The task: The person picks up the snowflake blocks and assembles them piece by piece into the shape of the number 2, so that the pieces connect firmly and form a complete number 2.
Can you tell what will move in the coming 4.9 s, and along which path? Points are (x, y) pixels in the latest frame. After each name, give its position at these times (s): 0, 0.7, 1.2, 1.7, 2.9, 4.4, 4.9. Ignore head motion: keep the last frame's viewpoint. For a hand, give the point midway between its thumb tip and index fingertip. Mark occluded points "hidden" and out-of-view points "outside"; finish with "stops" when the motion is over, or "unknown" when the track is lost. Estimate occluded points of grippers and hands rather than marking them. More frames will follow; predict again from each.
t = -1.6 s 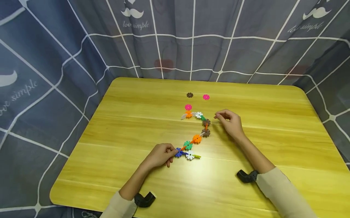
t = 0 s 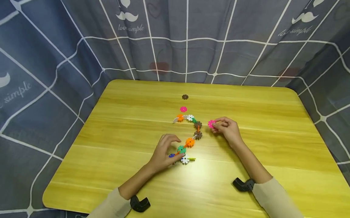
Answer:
multicolored snowflake block chain: (190, 142) (190, 142) (189, 141) (188, 141) (179, 137) stops
pink snowflake block: (212, 124) (200, 157) (200, 157) (197, 160) (188, 151) stops
pink snowflake block: (183, 109) (183, 109) (183, 109) (183, 109) (183, 109) (197, 134) (196, 150)
left hand: (182, 150) (191, 159) (190, 158) (190, 160) (182, 154) (187, 155) (187, 156)
right hand: (213, 123) (200, 156) (200, 157) (196, 159) (195, 115) (198, 135) (196, 153)

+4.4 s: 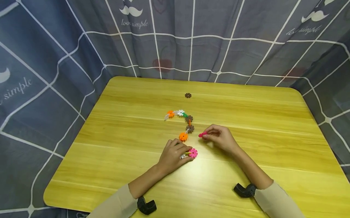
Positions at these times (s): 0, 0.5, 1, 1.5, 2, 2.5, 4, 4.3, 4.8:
pink snowflake block: (203, 134) (202, 150) (202, 151) (201, 152) (199, 152) (193, 153) stops
brown snowflake block: (188, 95) (188, 95) (188, 95) (188, 95) (188, 95) (188, 95) (207, 119) (208, 139) (202, 154)
right hand: (203, 135) (202, 153) (202, 155) (201, 157) (198, 156) (198, 114) (208, 117) (209, 138) (204, 154)

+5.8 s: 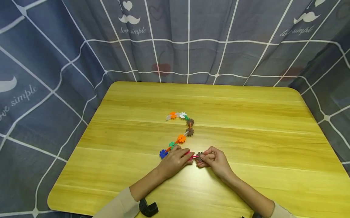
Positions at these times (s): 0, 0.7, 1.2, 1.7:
multicolored snowflake block chain: (181, 139) (181, 138) (190, 132) (196, 129)
pink snowflake block: (195, 157) (195, 156) (203, 151) (209, 148)
brown snowflake block: (200, 157) (199, 156) (209, 153) (215, 150)
left hand: (193, 160) (193, 158) (178, 146) (182, 143)
right hand: (202, 158) (201, 158) (209, 153) (211, 151)

